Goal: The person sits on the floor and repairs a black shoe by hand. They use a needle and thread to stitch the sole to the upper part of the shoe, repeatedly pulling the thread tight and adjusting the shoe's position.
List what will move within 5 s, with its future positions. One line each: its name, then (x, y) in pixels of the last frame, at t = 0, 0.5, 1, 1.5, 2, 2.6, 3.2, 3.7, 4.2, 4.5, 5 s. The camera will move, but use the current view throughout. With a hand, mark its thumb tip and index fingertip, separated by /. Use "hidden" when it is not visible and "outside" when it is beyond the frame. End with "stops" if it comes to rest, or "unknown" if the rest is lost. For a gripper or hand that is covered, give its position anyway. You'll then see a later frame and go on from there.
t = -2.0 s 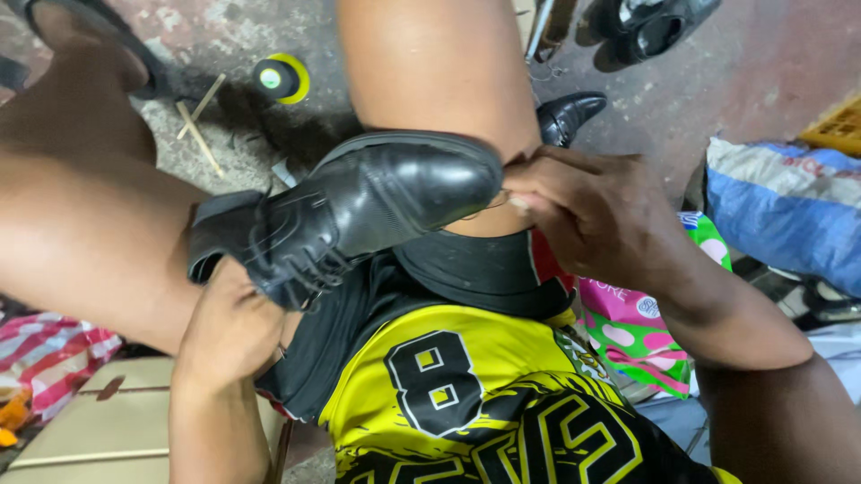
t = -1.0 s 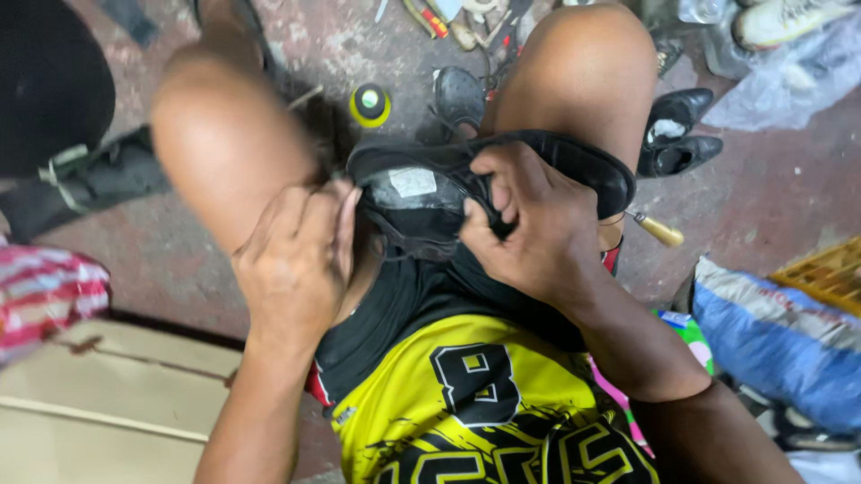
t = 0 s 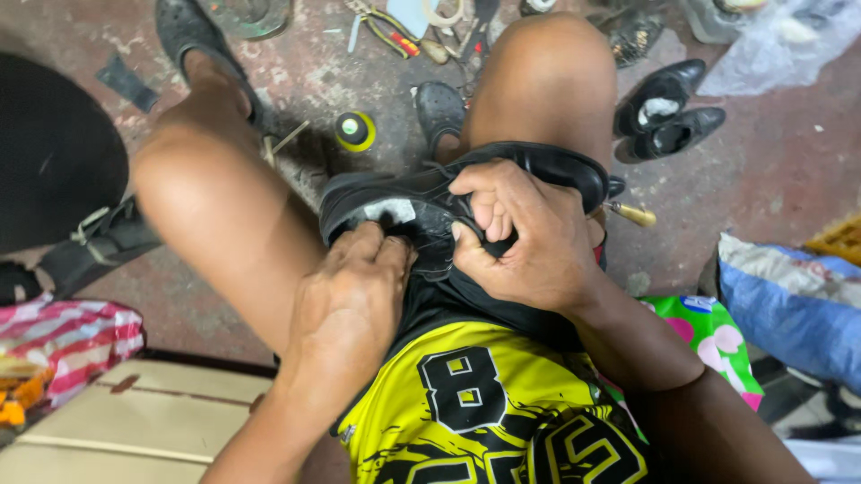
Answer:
black leather lace-up shoe: (455, 202) (471, 194) (447, 197) (431, 210) (412, 232) (402, 235) (405, 236) (404, 233) (404, 229) (407, 226) (413, 238)
wooden-handled stitching awl: (630, 212) (630, 212) (630, 212) (630, 212) (605, 234) hidden hidden hidden hidden hidden (588, 234)
left hand: (393, 270)/(398, 257) (353, 314)/(362, 309) (389, 260)/(377, 272) (383, 277)/(384, 268) (392, 269)/(406, 244) (399, 254)/(411, 233) (400, 255)/(412, 237) (393, 249)/(404, 234) (393, 244)/(403, 229) (398, 241)/(408, 227) (385, 267)/(395, 250)
right hand: (454, 228)/(460, 184) (440, 256)/(432, 210) (427, 254)/(421, 222) (423, 291)/(408, 258) (613, 238)/(588, 223) (615, 236)/(586, 215) (593, 231)/(591, 216) (594, 265)/(578, 220) (583, 257)/(568, 224) (574, 245)/(564, 228) (583, 241)/(581, 224)

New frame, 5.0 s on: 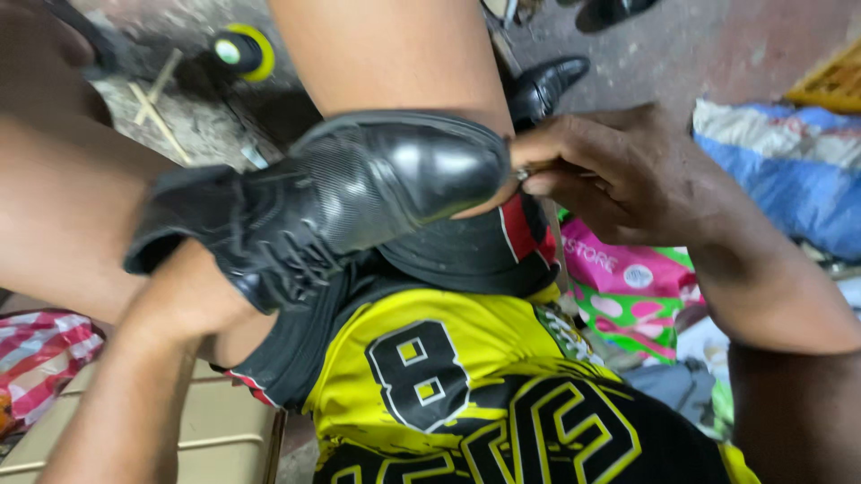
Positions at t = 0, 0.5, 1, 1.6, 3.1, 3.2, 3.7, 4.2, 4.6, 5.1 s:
black leather lace-up shoe: (323, 204) (332, 198) (331, 181) (328, 193) (306, 191) (306, 189) (317, 188) (325, 195) stops
wooden-handled stitching awl: (527, 173) hidden hidden hidden (506, 161) (505, 160) (513, 171) (532, 174) (511, 177) (512, 178)
left hand: (293, 247)/(302, 223) (124, 342)/(118, 333) (253, 287)/(230, 278) (249, 270)/(253, 268) (302, 215)/(311, 180) (301, 215)/(310, 179) (299, 215)/(308, 175) (295, 254)/(302, 201) (227, 327)/(274, 243) (229, 269)/(243, 170)
right hand: (521, 184)/(516, 163) (528, 167)/(526, 157) (545, 149)/(542, 141) (532, 161)/(532, 145) (496, 168)/(508, 153) (493, 170)/(509, 153) (500, 173)/(518, 163) (517, 181)/(530, 163) (477, 212)/(517, 175) (476, 216)/(524, 175)

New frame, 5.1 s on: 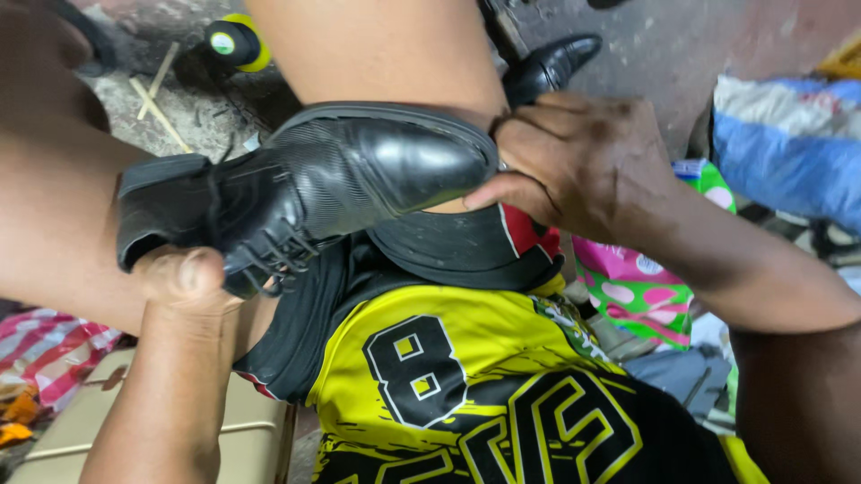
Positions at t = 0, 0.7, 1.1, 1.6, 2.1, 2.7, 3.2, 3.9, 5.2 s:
black leather lace-up shoe: (309, 188) (308, 187) (296, 187) (310, 183) (306, 192) (303, 199) (317, 194) (302, 194) (287, 238)
wooden-handled stitching awl: (509, 165) (528, 154) hidden hidden hidden hidden hidden hidden (540, 136)
dark stitching thread: hidden hidden (483, 162) hidden hidden hidden hidden hidden (443, 161)
left hand: (218, 265)/(232, 162) (207, 261)/(242, 174) (196, 263)/(233, 169) (204, 258)/(237, 162) (212, 265)/(245, 169) (203, 256)/(271, 184) (202, 241)/(292, 169) (206, 250)/(307, 165) (139, 269)/(287, 171)
right hand: (473, 205)/(523, 161) (485, 208)/(515, 152) (530, 182)/(503, 164) (489, 208)/(527, 183) (475, 208)/(523, 178) (486, 181)/(543, 150) (486, 200)/(435, 112) (486, 212)/(421, 111) (545, 83)/(507, 102)

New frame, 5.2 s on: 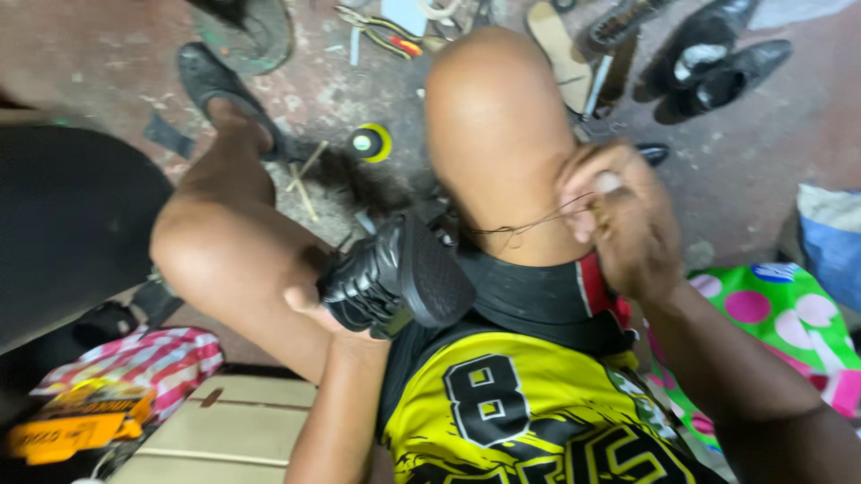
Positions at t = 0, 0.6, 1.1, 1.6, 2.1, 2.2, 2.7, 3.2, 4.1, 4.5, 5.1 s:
black leather lace-up shoe: (397, 276) (389, 305) (393, 299) (390, 297) (394, 290) (397, 286) (394, 286) hidden hidden (398, 258) (393, 267)
wooden-handled stitching awl: (601, 212) (637, 188) hidden hidden hidden hidden hidden (463, 314) (467, 300) (468, 294) (502, 253)
left hand: (302, 285)/(402, 227) (331, 296)/(403, 234) (344, 296)/(401, 234) (346, 285)/(386, 227) (383, 270)/(401, 219) (385, 269)/(401, 218) (383, 259)/(393, 212) unknown
right hand: (605, 177)/(576, 187) (662, 143)/(632, 137) (506, 335)/(479, 320) (453, 364)/(404, 358) (435, 359)/(389, 349) (431, 366)/(389, 351) (435, 360)/(395, 348) (523, 336)/(477, 308) (497, 336)/(460, 311) (524, 323)/(479, 286) (535, 266)/(506, 245)

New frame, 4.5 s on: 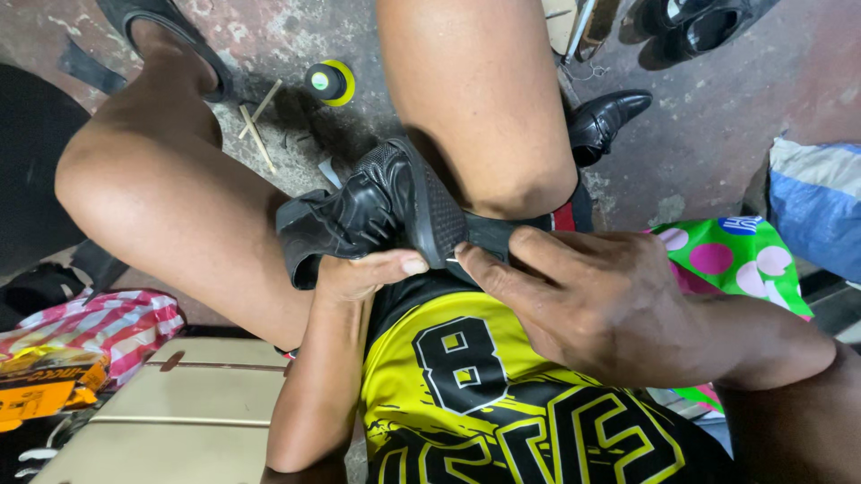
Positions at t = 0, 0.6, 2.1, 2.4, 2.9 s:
black leather lace-up shoe: (374, 218) (369, 228) (392, 197) stops
wooden-handled stitching awl: (456, 261) (493, 215) hidden hidden hidden
left hand: (421, 264)/(408, 185) (451, 242)/(449, 214) (410, 264)/(420, 174) (397, 261)/(415, 174) (401, 260)/(425, 173)
right hand: (515, 293)/(470, 252) (529, 230)/(498, 205) (557, 188)/(535, 172) (561, 193)/(530, 164) (563, 193)/(533, 163)

